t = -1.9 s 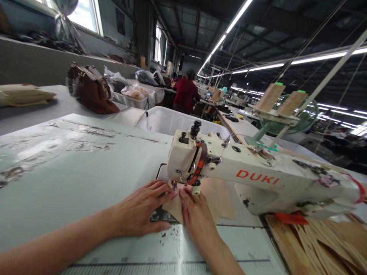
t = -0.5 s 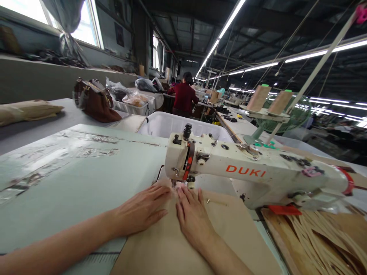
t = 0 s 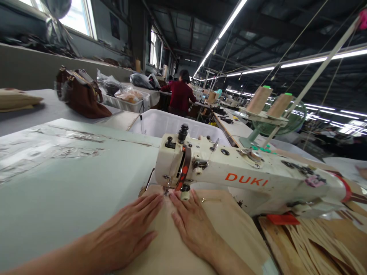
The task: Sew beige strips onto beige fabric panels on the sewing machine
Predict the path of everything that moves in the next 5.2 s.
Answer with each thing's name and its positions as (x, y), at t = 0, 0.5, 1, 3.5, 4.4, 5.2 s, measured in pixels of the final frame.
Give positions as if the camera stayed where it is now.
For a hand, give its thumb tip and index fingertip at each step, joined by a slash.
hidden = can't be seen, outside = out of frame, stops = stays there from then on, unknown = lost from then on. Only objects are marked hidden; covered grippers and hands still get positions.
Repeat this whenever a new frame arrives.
beige fabric panel with sewn zipper: (192, 237) (189, 229) (187, 231) outside outside outside
pink thread snips: (314, 181) (314, 181) (314, 181) hidden (142, 240) (142, 237)
left hand: (152, 231)/(167, 203) (154, 228)/(166, 200) (155, 229)/(168, 200) (114, 242)/(119, 248) (113, 239)/(118, 241) (111, 239)/(118, 242)

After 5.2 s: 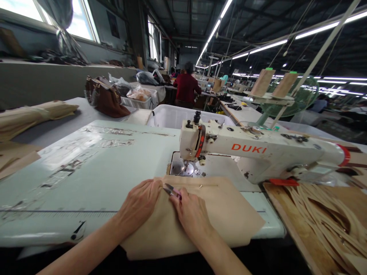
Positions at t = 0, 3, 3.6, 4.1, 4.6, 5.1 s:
pink thread snips: (174, 192) (312, 151) stops
plain beige fabric panel: hidden (299, 235) (246, 216) (210, 204) (226, 210) (225, 205)
beige zipper strip: hidden hidden hidden (273, 204) (185, 206) (184, 202)
right hand: (174, 196)/(178, 198) (272, 235)/(263, 223) (278, 205)/(273, 201) (277, 208)/(275, 212) (192, 185)/(191, 190) (188, 190)/(183, 184)

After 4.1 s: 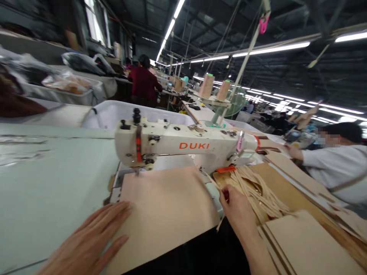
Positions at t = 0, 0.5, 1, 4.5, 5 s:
plain beige fabric panel: (163, 210) (177, 211) (176, 207) (161, 188) (171, 189)
beige zipper strip: (218, 191) (129, 224) (128, 220) (136, 209) (134, 213)
left hand: (126, 239)/(133, 212) (111, 240)/(131, 204) (110, 251)/(137, 220) unknown
right hand: (220, 194)/(220, 197) (140, 195)/(140, 201) (136, 203)/(129, 197) (144, 205)/(135, 196) (141, 205)/(132, 196)

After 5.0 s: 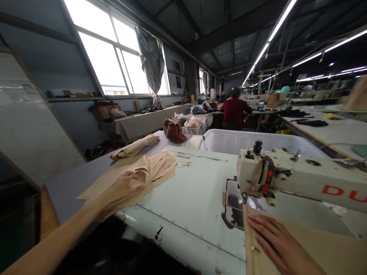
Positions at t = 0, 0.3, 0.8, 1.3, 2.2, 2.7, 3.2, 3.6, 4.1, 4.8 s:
plain beige fabric panel: (307, 246) (317, 259) outside outside outside outside outside outside outside (330, 262)
beige zipper strip: (251, 243) (251, 245) (254, 252) (263, 255) (261, 249) (258, 253) (257, 255) (257, 254) (257, 254) (256, 242)
stack of slotted beige panels: (135, 177) (134, 179) (147, 169) stops
slotted beige fabric panel: hidden hidden (202, 223) (212, 223) (222, 236) (221, 237) (219, 239) (219, 239) (221, 232) (220, 223)
left hand: (138, 185)/(137, 179) (148, 165)/(146, 164) (223, 229)/(229, 229) (229, 191)/(224, 182) (243, 204)/(246, 203) (244, 227)/(247, 209) (243, 230)/(250, 216) (242, 229)/(252, 217) (243, 234)/(254, 219) (243, 229)/(253, 211)
right hand: (258, 239)/(247, 222) (258, 238)/(247, 221) (259, 239)/(248, 221) (262, 239)/(251, 225) (265, 246)/(249, 227) (264, 241)/(248, 223) (264, 243)/(248, 225) (267, 242)/(250, 222) (262, 226)/(248, 210) (263, 219)/(248, 205)

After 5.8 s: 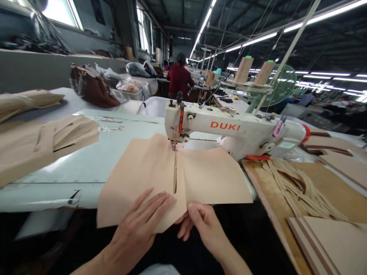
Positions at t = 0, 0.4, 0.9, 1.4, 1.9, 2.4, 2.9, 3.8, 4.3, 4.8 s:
plain beige fabric panel: (213, 176) (210, 175) (209, 174) (210, 175) (210, 175) (213, 172) (212, 171) (216, 167) (211, 158) (209, 154)
beige zipper strip: (175, 174) (172, 180) (173, 178) (173, 179) (173, 177) (175, 174) (174, 174) (174, 171) (173, 162) (174, 156)
slotted beige fabric panel: (143, 183) (145, 166) (136, 169) (135, 171) (136, 172) (145, 181) (144, 185) (144, 170) (143, 162) (145, 157)
left hand: (151, 214)/(175, 196) (152, 180)/(161, 176) (150, 185)/(164, 175) (149, 188)/(163, 178) (148, 192)/(165, 180) (153, 213)/(174, 204) (158, 228)/(175, 200) unknown
right hand: (186, 203)/(176, 214) (180, 203)/(169, 193) (176, 199)/(172, 193) (175, 198)/(171, 195) (174, 199)/(169, 197) (184, 198)/(180, 209) (194, 197)/(185, 203) (177, 175)/(171, 167) (182, 163)/(171, 157) (179, 151)/(177, 150)

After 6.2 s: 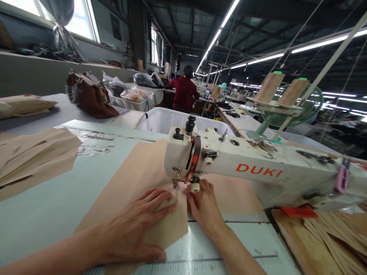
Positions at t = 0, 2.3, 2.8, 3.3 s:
plain beige fabric panel: (231, 196) (210, 234) (209, 253) (201, 272)
beige zipper strip: (177, 191) (210, 188) (211, 197) (208, 221)
slotted beige fabric panel: (138, 199) (197, 184) (199, 190) (202, 206)
left hand: (163, 261)/(180, 207) (185, 213)/(187, 191) (184, 227)/(189, 199) (171, 229)/(182, 221)
right hand: (192, 193)/(184, 195) outside/(364, 142) unknown

